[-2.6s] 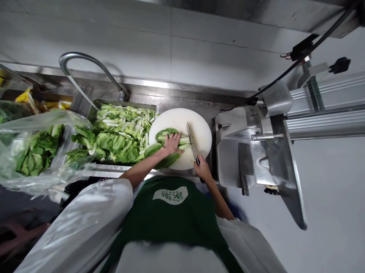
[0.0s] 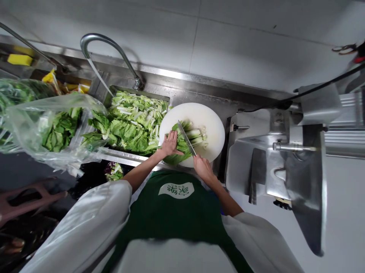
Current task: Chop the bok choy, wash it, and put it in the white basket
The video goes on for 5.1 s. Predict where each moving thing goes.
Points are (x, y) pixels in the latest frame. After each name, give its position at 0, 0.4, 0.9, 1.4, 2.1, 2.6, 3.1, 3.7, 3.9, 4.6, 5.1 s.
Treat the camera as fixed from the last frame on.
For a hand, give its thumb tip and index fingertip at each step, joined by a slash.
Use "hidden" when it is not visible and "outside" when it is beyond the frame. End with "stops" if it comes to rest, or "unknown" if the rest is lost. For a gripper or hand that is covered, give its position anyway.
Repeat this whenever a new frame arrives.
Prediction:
steel cleaver with black handle: (186, 139) (182, 132) (183, 132) (229, 148) (224, 153) (222, 153) (222, 153) (218, 150) (211, 142) (115, 160) (186, 131)
small bunch of bok choy: (182, 143) (182, 141) (185, 140) (193, 139) (156, 126) (141, 136) hidden hidden hidden hidden hidden
bok choy stem trimmings: (204, 138) (204, 138) (204, 138) (204, 138) (204, 138) (204, 138) (204, 138) (204, 138) (206, 141) (74, 187) hidden
left hand: (182, 151)/(177, 131) (180, 147)/(178, 132) (176, 145)/(175, 138) (192, 135)/(190, 124) (155, 130)/(149, 120) (188, 137)/(184, 127) (166, 136)/(164, 130) (201, 129)/(198, 120) (212, 139)/(210, 129) (80, 178)/(76, 178) (126, 120)/(130, 119)
right hand: (194, 157)/(196, 159) (190, 147)/(191, 148) (190, 147)/(190, 148) (227, 167)/(224, 170) (222, 170)/(220, 174) (221, 168)/(218, 173) (221, 168)/(219, 173) (214, 159)/(212, 167) (208, 155)/(206, 158) (135, 169)/(140, 170) (185, 148)/(191, 145)

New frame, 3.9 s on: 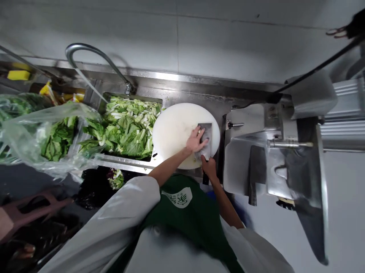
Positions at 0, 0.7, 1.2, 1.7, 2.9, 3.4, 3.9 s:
steel cleaver with black handle: (205, 143) (107, 167) (178, 133) stops
bok choy stem trimmings: (200, 142) (70, 195) hidden hidden hidden hidden hidden
loose bok choy leaf: hidden hidden (115, 124) (80, 174) hidden hidden hidden
large bunch of bok choy: hidden hidden hidden hidden hidden (58, 136) (57, 152)
left hand: (206, 139)/(203, 129) (75, 186)/(72, 186) (120, 126)/(124, 124) (74, 172)/(75, 170) (93, 135)/(89, 132) (57, 138)/(59, 135) (28, 149)/(46, 147)
right hand: (202, 156)/(201, 159) (127, 175)/(132, 175) (178, 150)/(184, 147) (130, 146)/(133, 136) unknown

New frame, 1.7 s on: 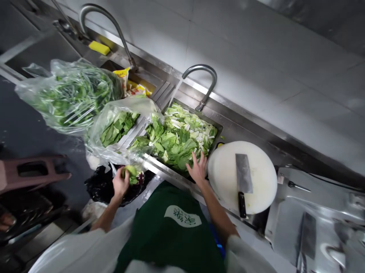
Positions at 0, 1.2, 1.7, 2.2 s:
large bunch of bok choy: hidden hidden (126, 125) (122, 142)
left hand: (128, 170)/(127, 166) (153, 135)/(148, 129) (127, 127)/(126, 123) (101, 130)/(112, 132)

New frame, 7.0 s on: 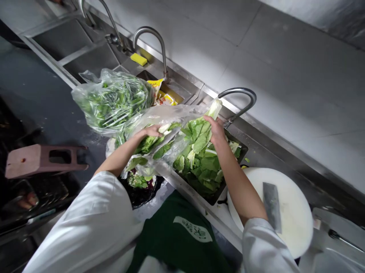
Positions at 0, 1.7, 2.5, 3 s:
large bunch of bok choy: (202, 130) (202, 141) (211, 196) (265, 228)
handful of bok choy stalks: (155, 138) (149, 146) (192, 185) (248, 207)
left hand: (159, 136)/(160, 132) (154, 144)/(156, 138) (206, 175)/(203, 170) (270, 199)/(258, 190)
right hand: (203, 114)/(206, 116) (199, 129)/(202, 126) (214, 185)/(210, 181) (275, 210)/(278, 206)

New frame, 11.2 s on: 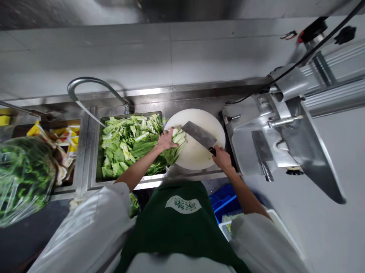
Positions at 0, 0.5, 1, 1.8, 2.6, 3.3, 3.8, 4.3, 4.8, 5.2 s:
steel cleaver with black handle: (200, 136) (213, 134) (206, 136) (206, 135) stops
large bunch of bok choy: (170, 145) (189, 148) (188, 147) (187, 145) (189, 150) (190, 147) (188, 146) (189, 145) (190, 147) (192, 149)
left hand: (178, 146)/(173, 129) (200, 137)/(193, 124) unknown

